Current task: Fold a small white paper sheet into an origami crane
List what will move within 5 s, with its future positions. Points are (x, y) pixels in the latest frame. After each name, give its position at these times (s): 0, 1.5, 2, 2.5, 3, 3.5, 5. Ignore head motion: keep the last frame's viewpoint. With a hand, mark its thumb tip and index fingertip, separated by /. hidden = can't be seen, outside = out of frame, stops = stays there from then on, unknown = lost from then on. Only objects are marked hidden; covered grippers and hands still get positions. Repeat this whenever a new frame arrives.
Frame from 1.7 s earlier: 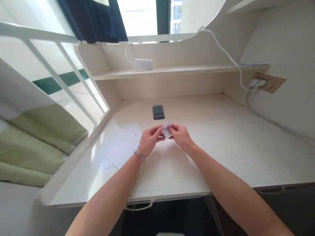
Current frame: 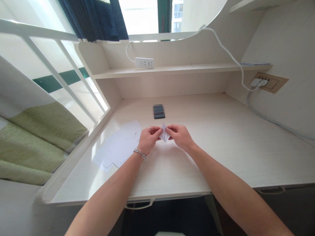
small folded white paper: (164, 133) (167, 140) (168, 142) (163, 133) (163, 133) (166, 129) (164, 130)
left hand: (164, 129)/(162, 130) (168, 139)/(166, 141) (168, 139)/(167, 141) (165, 131)/(163, 132) (165, 131)/(162, 128) (169, 135)/(165, 130) (168, 134)/(162, 129)
right hand: (165, 129)/(163, 130) (169, 129)/(168, 127) (166, 131)/(166, 128) (163, 134)/(163, 130) (162, 137)/(162, 129) (165, 131)/(166, 126) (166, 130)/(171, 128)

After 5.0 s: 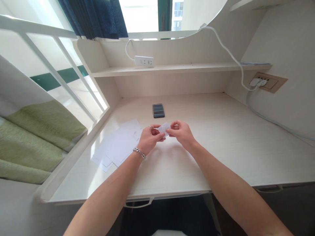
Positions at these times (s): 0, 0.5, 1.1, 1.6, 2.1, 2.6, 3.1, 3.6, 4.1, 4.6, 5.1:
left hand: (168, 133)/(162, 128) (165, 130)/(162, 131) (165, 134)/(163, 131) (161, 131)/(160, 125) (161, 132)/(161, 128) (165, 129)/(162, 125) (163, 127)/(161, 126) (164, 129)/(161, 126) (159, 128)/(161, 127) (162, 131)/(161, 124) (164, 135)/(164, 130)
right hand: (166, 129)/(172, 127) (165, 129)/(166, 129) (167, 129)/(170, 129) (167, 132)/(167, 133) (165, 133)/(164, 135) (166, 128)/(163, 126) (164, 130)/(161, 126) (164, 131)/(162, 126) (167, 131)/(161, 128) (167, 128)/(165, 126) (166, 130)/(164, 129)

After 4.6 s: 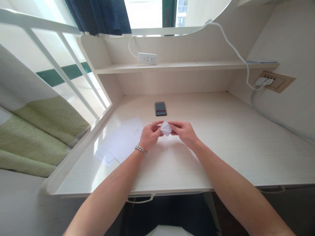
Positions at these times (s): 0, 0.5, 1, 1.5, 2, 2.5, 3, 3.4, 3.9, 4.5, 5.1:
left hand: (164, 129)/(163, 122) (166, 133)/(166, 128) (166, 129)/(166, 127) (165, 128)/(164, 127) (167, 130)/(165, 127) (164, 127)/(164, 127) (166, 130)/(167, 128) (167, 128)/(166, 125) (170, 130)/(166, 124) (170, 133)/(166, 124) (170, 135)/(166, 124)

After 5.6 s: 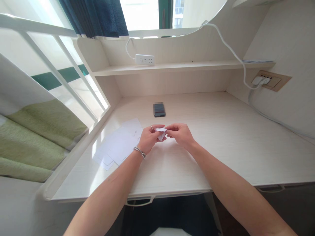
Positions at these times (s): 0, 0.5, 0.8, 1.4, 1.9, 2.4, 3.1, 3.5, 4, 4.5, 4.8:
small folded white paper: (161, 133) (161, 134) (162, 134) (161, 131) (163, 133) (165, 130) (167, 130) (165, 130) (164, 131) (164, 131) (167, 136)
left hand: (164, 132)/(164, 127) (166, 131)/(167, 130) (168, 134)/(167, 136) (165, 129)/(163, 127) (166, 128)/(166, 131) (160, 123)/(163, 128) (166, 129)/(165, 130) (166, 128)/(164, 129) (165, 127)/(163, 130) (166, 129)/(164, 130) (169, 132)/(167, 135)

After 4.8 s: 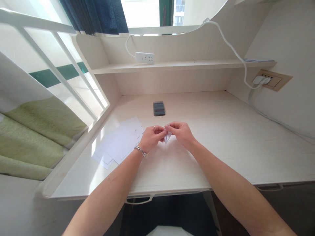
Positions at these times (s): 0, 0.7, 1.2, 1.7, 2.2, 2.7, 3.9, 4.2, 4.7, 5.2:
small folded white paper: (167, 134) (166, 130) (166, 128) (167, 127) (168, 126) (170, 124) (166, 128) (166, 128) (165, 131) (165, 128)
left hand: (169, 131)/(168, 134) (165, 126)/(165, 128) (167, 127)/(164, 124) (169, 130)/(165, 125) (169, 134)/(167, 127) (169, 131)/(170, 135) (171, 139)/(169, 134) (165, 128)/(163, 122) (163, 128)/(164, 126) (167, 130)/(165, 130)
right hand: (165, 127)/(166, 130) (164, 128)/(166, 129) (166, 126)/(168, 127) (166, 124)/(168, 126) (168, 123)/(170, 124) (170, 121)/(172, 122) (166, 124)/(168, 125) (166, 126)/(167, 126) stops

